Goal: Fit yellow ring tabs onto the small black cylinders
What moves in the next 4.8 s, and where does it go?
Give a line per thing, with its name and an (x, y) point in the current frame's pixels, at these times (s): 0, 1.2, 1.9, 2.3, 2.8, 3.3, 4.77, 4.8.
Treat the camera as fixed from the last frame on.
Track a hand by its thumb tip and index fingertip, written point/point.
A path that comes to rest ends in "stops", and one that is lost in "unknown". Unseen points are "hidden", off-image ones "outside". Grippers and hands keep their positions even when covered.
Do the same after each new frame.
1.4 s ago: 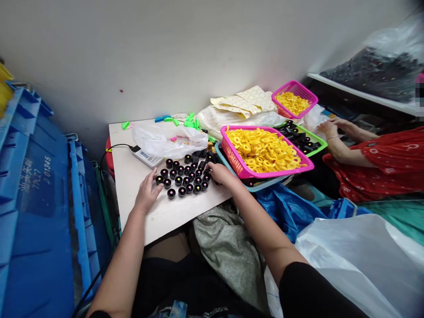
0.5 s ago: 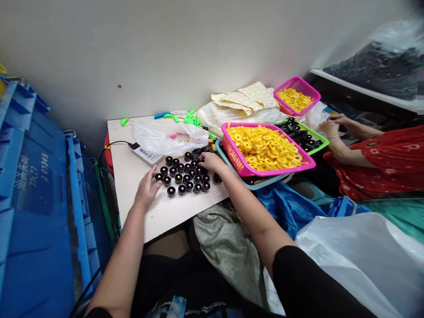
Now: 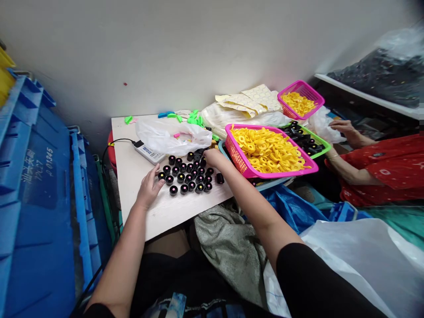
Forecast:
small black cylinder with yellow center: (162, 176) (141, 171) (152, 175) stops
left hand: (163, 179)/(159, 165) (153, 171)/(147, 165) (152, 178)/(150, 161) stops
right hand: (205, 158)/(202, 159) (224, 182)/(218, 175) (219, 166)/(214, 163) (197, 156)/(192, 151) (195, 156)/(197, 154) (185, 160)/(189, 155) (191, 149)/(194, 147) (191, 150)/(194, 148)

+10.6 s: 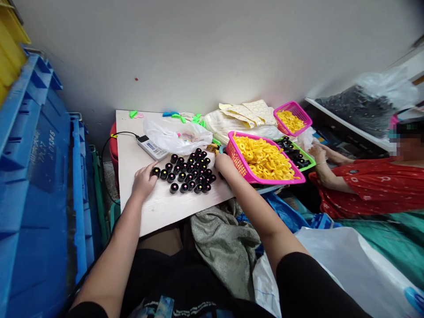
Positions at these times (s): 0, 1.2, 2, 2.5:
left hand: (154, 175)/(156, 162) (177, 192)/(166, 164) (162, 168)/(154, 157) (163, 127)/(157, 126)
right hand: (214, 163)/(216, 160) (215, 181)/(216, 177) (219, 172)/(217, 163) (187, 136)/(181, 132)

